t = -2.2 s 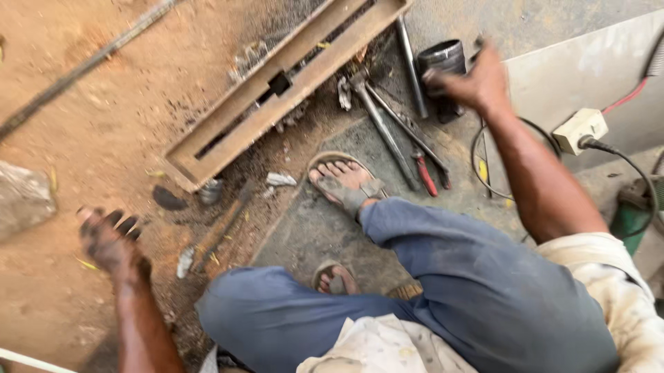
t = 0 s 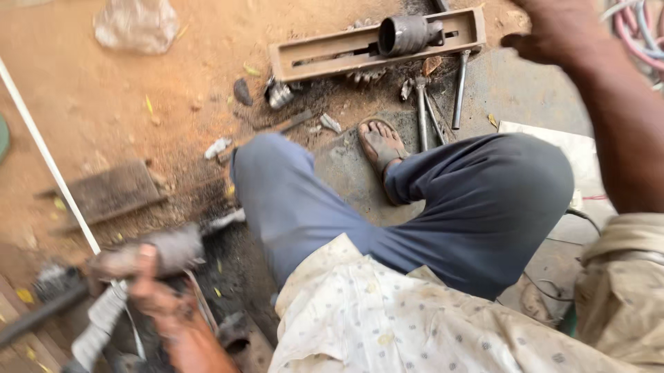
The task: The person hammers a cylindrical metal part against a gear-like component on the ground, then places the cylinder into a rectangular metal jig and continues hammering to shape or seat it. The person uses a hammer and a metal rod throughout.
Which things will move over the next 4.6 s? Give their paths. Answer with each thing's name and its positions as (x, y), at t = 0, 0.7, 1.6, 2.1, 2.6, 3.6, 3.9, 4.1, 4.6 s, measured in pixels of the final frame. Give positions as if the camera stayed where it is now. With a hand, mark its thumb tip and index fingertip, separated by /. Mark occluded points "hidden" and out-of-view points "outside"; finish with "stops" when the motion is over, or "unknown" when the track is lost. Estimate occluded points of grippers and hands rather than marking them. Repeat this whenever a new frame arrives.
dark metal cylinder half with flanged neck: (407, 35) (400, 55) (404, 55) stops
ribbed grey metal cylinder half: (156, 254) (341, 68) (362, 65) (367, 63) (370, 63) stops
left hand: (167, 244)/(150, 236) (331, 52)/(322, 70) (358, 93)/(367, 41) (366, 94)/(378, 39) (371, 92)/(380, 37) (381, 88)/(381, 39) stops

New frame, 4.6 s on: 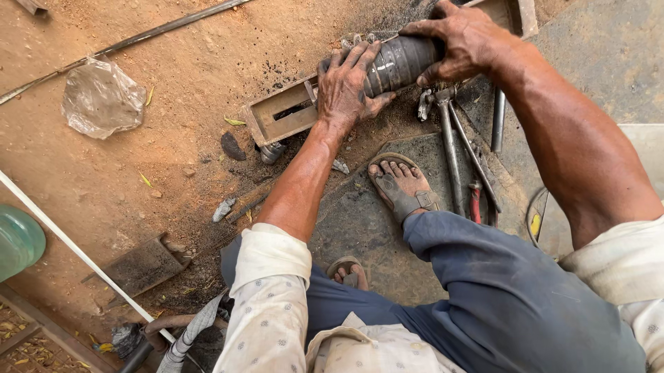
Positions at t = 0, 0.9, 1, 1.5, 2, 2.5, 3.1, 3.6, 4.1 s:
dark metal cylinder half with flanged neck: (418, 55) (408, 60) (408, 61) (406, 63) (408, 64) (407, 64) (410, 62) (408, 59) (374, 80)
ribbed grey metal cylinder half: (372, 70) (374, 70) (375, 70) (377, 69) (379, 69) (377, 70) (377, 72) (374, 72) (360, 80)
left hand: (392, 102)/(377, 43) (395, 100)/(378, 41) (397, 100)/(378, 41) (395, 99)/(378, 43) (398, 95)/(381, 39) (394, 99)/(377, 41) (392, 98)/(377, 39) (393, 96)/(377, 41) (366, 108)/(358, 42)
right hand: (423, 89)/(407, 31) (432, 85)/(408, 30) (433, 82)/(407, 29) (435, 84)/(408, 30) (440, 79)/(407, 31) (431, 88)/(406, 29) (429, 82)/(405, 32) (427, 83)/(403, 35) (404, 100)/(385, 45)

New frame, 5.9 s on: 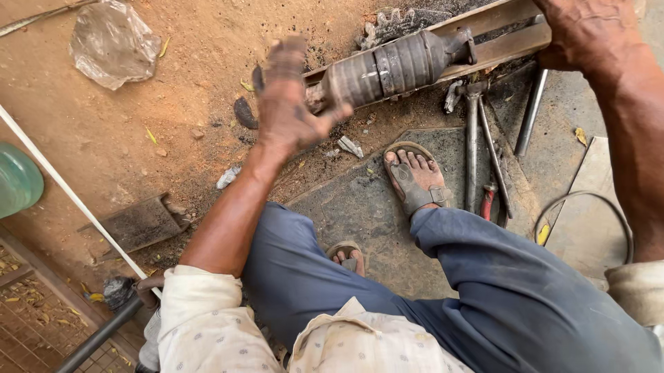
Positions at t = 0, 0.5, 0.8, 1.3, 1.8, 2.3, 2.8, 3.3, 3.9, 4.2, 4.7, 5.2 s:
dark metal cylinder half with flanged neck: (425, 56) (425, 56) (425, 56) (359, 73) (351, 75) (353, 73) (346, 76) (344, 78) (339, 77) (333, 78) (338, 79) (340, 81)
ribbed grey metal cylinder half: (355, 81) (346, 82) (331, 86) (330, 86) (330, 87) (335, 84) (334, 83) (342, 81) (349, 77) stops
long slotted rectangular metal jig: (456, 52) (451, 39) (436, 39) (440, 34) stops
left hand: (333, 101)/(292, 43) (341, 123)/(327, 59) (336, 124)/(320, 58) (339, 125)/(320, 57) (334, 123)/(325, 59) (339, 121)/(328, 57) (343, 121)/(331, 56) (373, 112)/(349, 44) (376, 106)/(352, 45) stops
right hand: (553, 53)/outside (537, 42)/outside (518, 31)/outside (399, 93)/(366, 48) (399, 88)/(363, 50) (412, 86)/(368, 42) (403, 86)/(361, 44) (407, 86)/(367, 44) stops

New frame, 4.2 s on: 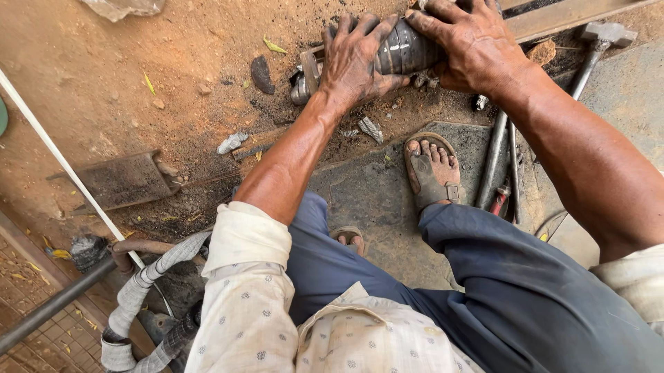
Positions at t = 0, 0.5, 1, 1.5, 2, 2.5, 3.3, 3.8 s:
dark metal cylinder half with flanged neck: (427, 42) (428, 42) (429, 42) (431, 40) (433, 40) (439, 34) stops
right hand: (441, 69)/(413, 15) (439, 70)/(409, 13) (439, 72)/(412, 16) (440, 70)/(414, 16) (448, 66)/(419, 9) (459, 76)/outside (451, 59)/outside (450, 58)/(506, 1)

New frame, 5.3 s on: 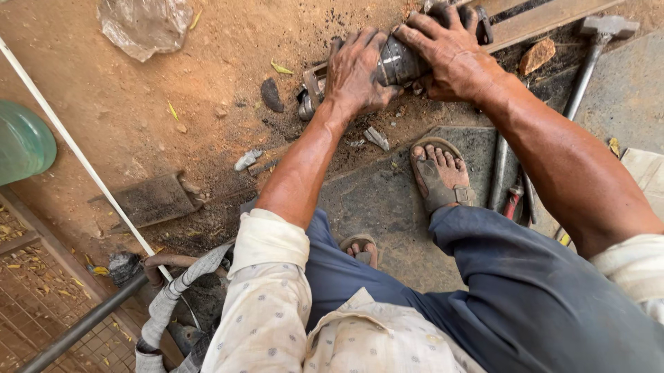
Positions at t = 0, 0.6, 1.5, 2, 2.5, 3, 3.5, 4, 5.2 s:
ribbed grey metal cylinder half: (380, 66) (376, 65) (379, 64) (380, 63) (362, 71) (374, 68) stops
left hand: (392, 93)/(382, 33) (390, 95)/(377, 34) (390, 91)/(377, 29) (392, 99)/(376, 30) (373, 110)/(352, 29) (387, 107)/(378, 35) (389, 104)/(375, 29) (386, 106)/(382, 38) (384, 103)/(381, 38)
right hand: (428, 84)/(396, 30) (419, 88)/(393, 28) (420, 86)/(393, 21) (423, 93)/(402, 12) (442, 82)/outside (439, 76)/(418, 28) (449, 76)/(417, 28) (449, 74)/(415, 29) (442, 73)/(417, 28)

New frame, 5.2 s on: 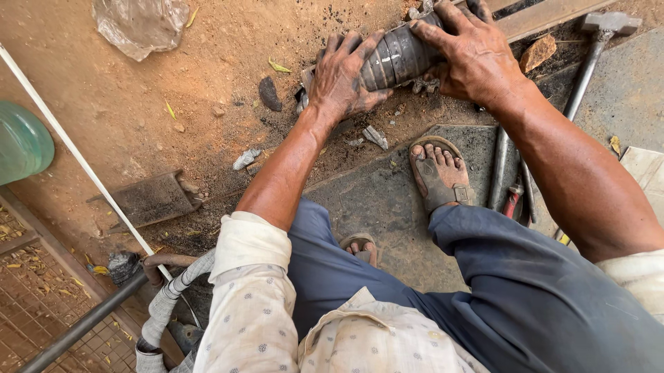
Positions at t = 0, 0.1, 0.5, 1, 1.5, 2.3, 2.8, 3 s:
ribbed grey metal cylinder half: (373, 65) (372, 66) (372, 65) (374, 65) (374, 65) (384, 63) stops
left hand: (383, 101)/(380, 35) (384, 101)/(379, 36) (384, 101)/(380, 35) (384, 102)/(381, 36) (384, 101)/(379, 36) (398, 97)/(383, 30) (406, 94)/(389, 31) (406, 92)/(391, 29)
right hand: (441, 71)/(416, 26) (440, 70)/(415, 26) (442, 71)/(416, 26) (440, 73)/(415, 26) (440, 72)/(415, 23) (450, 62)/(414, 30) (447, 69)/(403, 38) (448, 73)/(402, 38)

